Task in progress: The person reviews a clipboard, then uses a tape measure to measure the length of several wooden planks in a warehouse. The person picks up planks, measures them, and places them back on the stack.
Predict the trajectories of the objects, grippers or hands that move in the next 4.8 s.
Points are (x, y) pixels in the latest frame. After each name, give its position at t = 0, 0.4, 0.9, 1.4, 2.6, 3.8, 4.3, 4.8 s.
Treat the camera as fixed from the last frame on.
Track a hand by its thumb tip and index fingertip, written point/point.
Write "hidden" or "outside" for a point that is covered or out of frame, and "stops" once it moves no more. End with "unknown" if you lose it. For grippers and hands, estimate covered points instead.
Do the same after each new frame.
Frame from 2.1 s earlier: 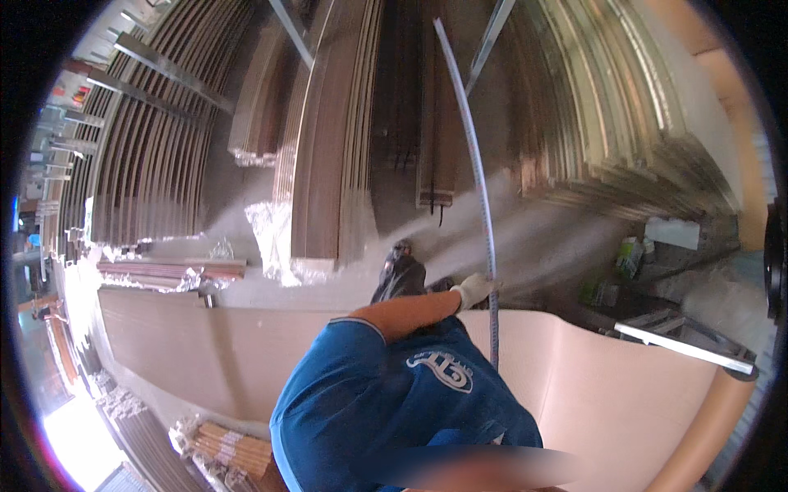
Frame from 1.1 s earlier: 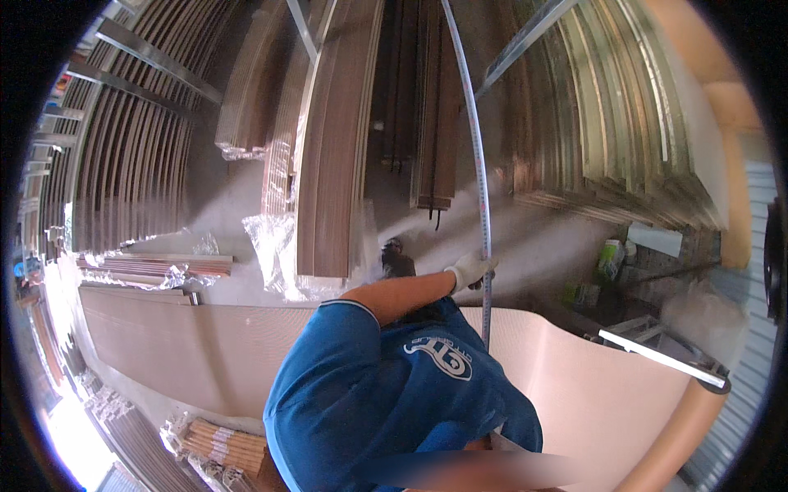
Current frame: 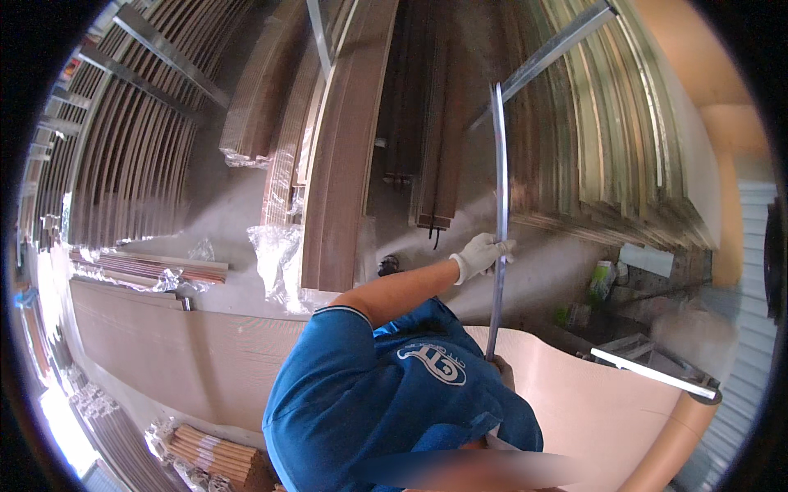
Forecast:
yellow tape measure: (496, 307) (494, 357) (611, 308) (711, 187) (722, 173) stops
brown plank with black seal strip: (441, 148) (441, 148) (441, 148) (441, 148) (441, 148) (454, 110) (377, 129) (356, 96)
left hand: (512, 246)/(508, 261) (506, 293)/(496, 297) (472, 255)/(467, 255) (479, 260)/(475, 261) (438, 224)/(440, 232) (403, 266)/(410, 268) (343, 326)/(351, 318) (312, 328)/(326, 325)
right hand: (483, 366)/(484, 358) (479, 362)/(496, 340) (600, 302)/(615, 296) (702, 181)/(714, 181) (484, 168)/(483, 163) (474, 130)/(462, 130) (395, 131)/(385, 127) (371, 145)/(364, 141)

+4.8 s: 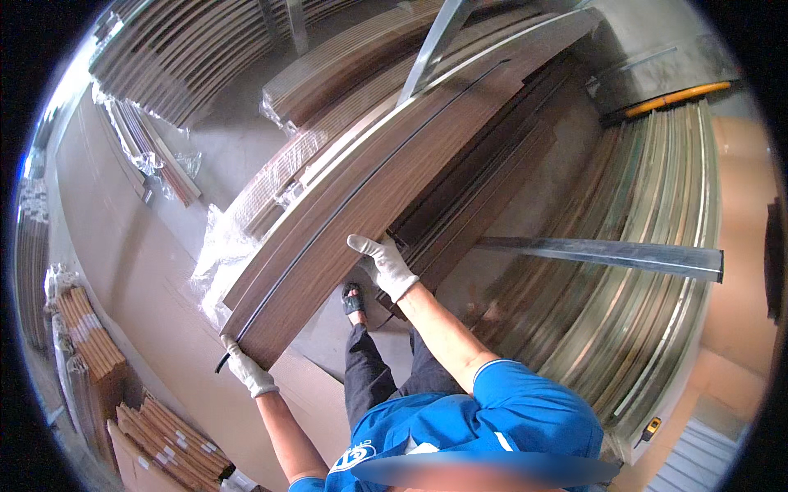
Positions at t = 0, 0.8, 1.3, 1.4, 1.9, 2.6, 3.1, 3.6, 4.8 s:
yellow tape measure: (651, 428) (651, 428) (651, 428) (651, 428) (651, 421) (516, 309) (483, 318) (478, 336) (299, 401)
brown plank with black seal strip: (351, 209) (356, 185) (371, 172) (341, 195) stops
left hand: (222, 335)/(236, 333) (210, 320)/(225, 326) (209, 305)/(211, 311) (223, 292)/(228, 299) (331, 296)/(328, 312) (539, 349)/(527, 282) (509, 351)/(493, 292) (491, 362)/(488, 317) (304, 382)/(302, 381)
right hand: (350, 239)/(355, 221) (342, 221)/(350, 230) (362, 243)/(380, 236) (428, 274)/(435, 249) (659, 415)/(673, 408) (540, 359)/(555, 293) (526, 337)/(526, 290) (563, 292)/(561, 292) (416, 172)/(405, 192)

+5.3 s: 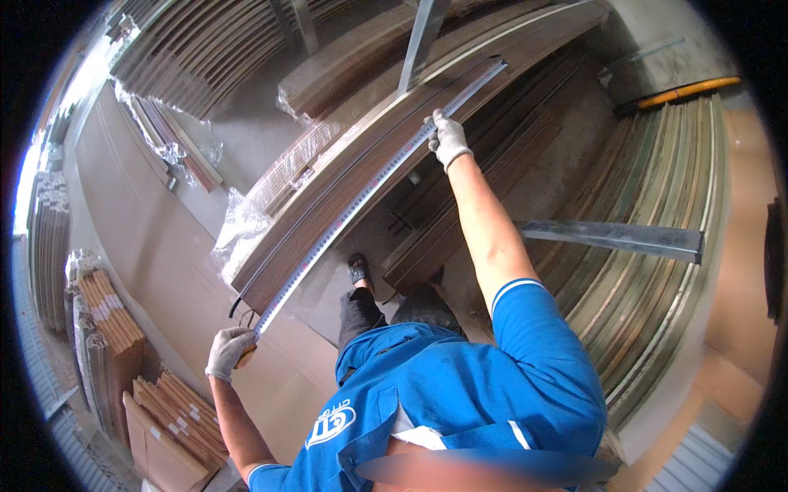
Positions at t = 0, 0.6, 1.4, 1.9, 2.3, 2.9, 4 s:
yellow tape measure: (248, 351) (244, 316) (252, 329) (259, 326) (261, 323) (241, 327) (230, 331)
left hand: (251, 336)/(253, 339) (251, 291)/(252, 294) (249, 320)/(250, 319) (249, 317)/(251, 316) (250, 317)/(252, 315) (243, 317)/(242, 325) (238, 330)/(239, 331)
right hand: (436, 108)/(426, 120) (436, 100)/(428, 111) (463, 93)/(457, 101) (464, 90)/(468, 100) (465, 89)/(469, 100) (443, 105)/(447, 119) (465, 86)/(489, 76)

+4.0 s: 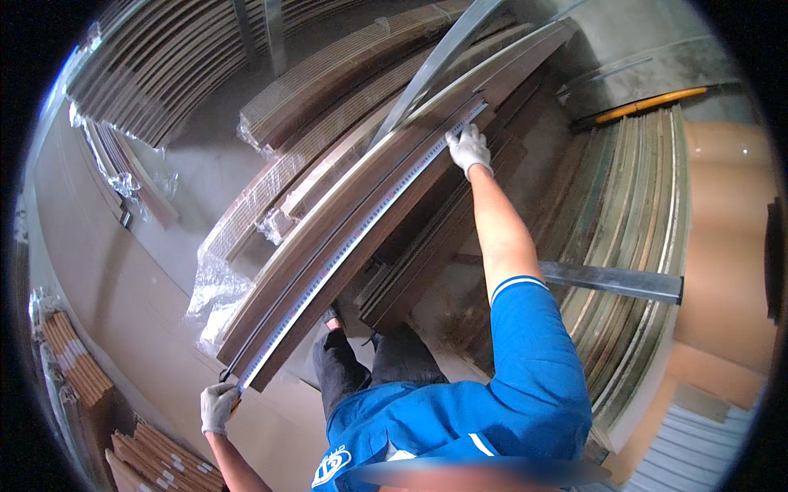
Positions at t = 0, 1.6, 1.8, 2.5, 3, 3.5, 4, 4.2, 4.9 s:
yellow tape measure: (234, 400) (254, 384) (253, 376) (240, 382) (262, 385) (256, 393) (247, 403) (252, 405) (243, 411)
left hand: (234, 391)/(233, 391) (239, 389)/(243, 386) (240, 384)/(243, 379) (236, 375)/(237, 382) (263, 372)/(262, 362) (258, 374)/(256, 367) (239, 391)/(238, 383) (236, 398)/(243, 391) (216, 408)/(226, 396)
right hand: (447, 134)/(468, 122) (451, 142)/(463, 128) (437, 163)/(450, 144) (401, 221)/(411, 199) (388, 262)/(371, 240) (286, 372)/(279, 371) (253, 404)/(257, 401) (266, 409)/(262, 394) (299, 422)/(274, 372)

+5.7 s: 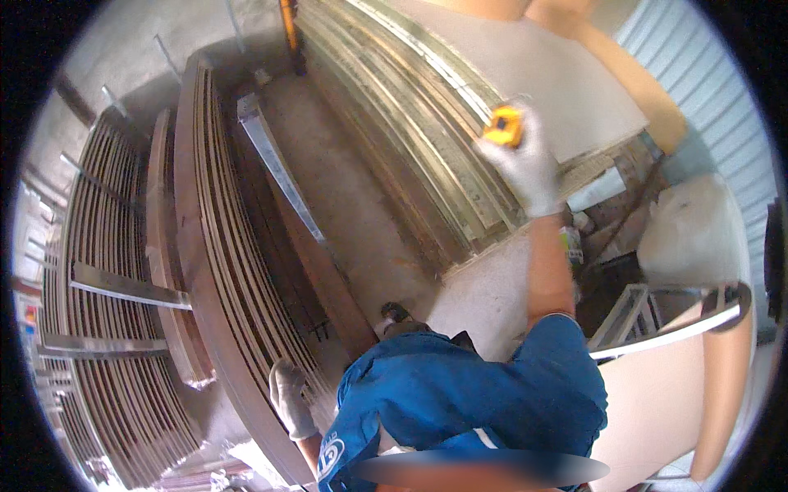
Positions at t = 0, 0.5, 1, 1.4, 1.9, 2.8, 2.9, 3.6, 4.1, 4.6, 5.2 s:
yellow tape measure: (504, 127) (559, 105) (531, 120) stops
brown wooden plank: (314, 271) (314, 271) (314, 271) (314, 271) (325, 281) (320, 286) (318, 286) (312, 289) (299, 300) (299, 299) (305, 293)
left hand: (278, 371)/(282, 360) (332, 334)/(328, 329) (339, 378)/(346, 375) (369, 376)/(373, 378) (364, 367)/(375, 360) (367, 371)/(370, 365) (365, 372)/(370, 368) (357, 382)/(364, 373) (331, 384)/(336, 373) (323, 380)/(331, 366) (356, 376)/(365, 364)
right hand: (482, 144)/(507, 114) (550, 110)/(561, 90) (389, 212)/(385, 195) (349, 294)/(354, 282) (334, 280)/(347, 262) (336, 273)/(345, 273) (334, 271)/(340, 276) (326, 282)/(328, 282) (305, 288)/(306, 290) (308, 292)/(314, 289) (346, 280)/(352, 273)

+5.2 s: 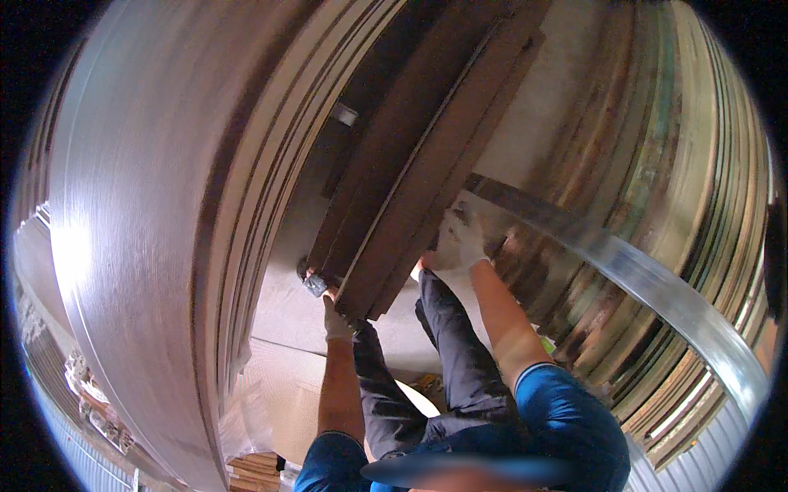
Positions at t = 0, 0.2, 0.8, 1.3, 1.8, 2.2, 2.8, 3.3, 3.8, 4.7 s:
pair of brown wooden planks: (425, 178) (423, 183) (424, 183) (424, 221) (313, 393) (253, 316) (273, 304) (261, 324) (238, 288) (225, 162)
left hand: (318, 292)/(338, 284) (328, 302)/(344, 291) (324, 312)/(338, 305) (294, 371)/(305, 357) outside/(241, 476) (213, 442)/(215, 430) (214, 442)/(219, 429) (212, 447)/(215, 436) (208, 444)/(215, 431) (180, 437)/(188, 422)
right hand: (447, 210)/(455, 203) (439, 207)/(446, 193) (443, 189)/(445, 186) (465, 198)/(455, 185) (386, 360)/(359, 289) (294, 295)/(295, 237) (330, 240)/(335, 219) (304, 255)/(329, 246) (278, 283)/(304, 243) outside

